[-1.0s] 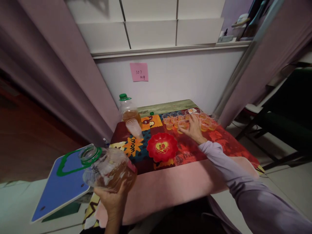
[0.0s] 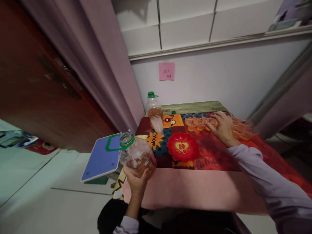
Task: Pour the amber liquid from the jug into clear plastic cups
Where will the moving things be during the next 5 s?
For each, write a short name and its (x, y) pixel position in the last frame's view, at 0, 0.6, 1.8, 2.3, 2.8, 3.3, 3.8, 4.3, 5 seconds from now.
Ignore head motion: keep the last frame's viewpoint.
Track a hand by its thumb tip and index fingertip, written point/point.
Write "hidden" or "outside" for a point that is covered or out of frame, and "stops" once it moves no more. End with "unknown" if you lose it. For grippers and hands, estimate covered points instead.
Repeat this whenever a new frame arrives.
open clear jug with green handle: (138, 155) (139, 156) (138, 154) (138, 154) (138, 155) (143, 150) (155, 148) (159, 149) (159, 150)
clear plastic cup: (213, 124) (222, 132) stops
clear plastic cup: hidden (156, 122) (183, 141) stops
left hand: (148, 167)/(130, 162) (148, 168)/(128, 161) (148, 167)/(129, 161) (147, 167)/(129, 160) (147, 167)/(129, 161) (150, 165)/(130, 157) (153, 163)/(141, 148) (154, 163)/(147, 145) (153, 162)/(150, 143)
right hand: (206, 123)/(208, 118) (157, 123)/(157, 124) (186, 144)/(185, 145) (186, 143)/(183, 138) (148, 167)/(150, 153) (151, 168)/(151, 155) (156, 166)/(150, 155) unknown

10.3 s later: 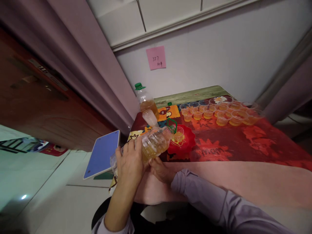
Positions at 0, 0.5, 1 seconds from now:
open clear jug with green handle: (152, 145) (147, 141) (127, 153)
left hand: (144, 156)/(140, 138) (148, 156)/(132, 142) (142, 163)/(123, 161)
right hand: (147, 160)/(143, 152) (144, 160)/(147, 146) (143, 163)/(145, 150)

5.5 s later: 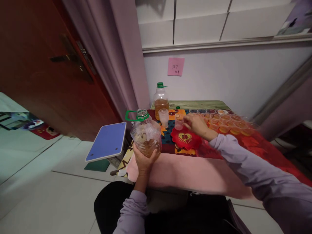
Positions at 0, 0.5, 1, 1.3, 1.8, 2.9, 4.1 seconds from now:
open clear jug with green handle: (146, 134) (145, 134) (145, 135) (143, 135) (158, 134) (164, 136) (165, 136)
clear plastic cup: (179, 122) (184, 132) stops
left hand: (156, 149)/(134, 141) (155, 149)/(134, 141) (155, 149)/(133, 141) (154, 149)/(133, 142) (159, 150)/(144, 133) (152, 149)/(153, 131) (154, 145)/(155, 130)
right hand: (184, 122)/(183, 122) (189, 134)/(187, 132) (159, 141)/(160, 135) (154, 148)/(156, 139) (155, 153)/(155, 138) (158, 152)/(152, 143) (160, 151)/(153, 143)

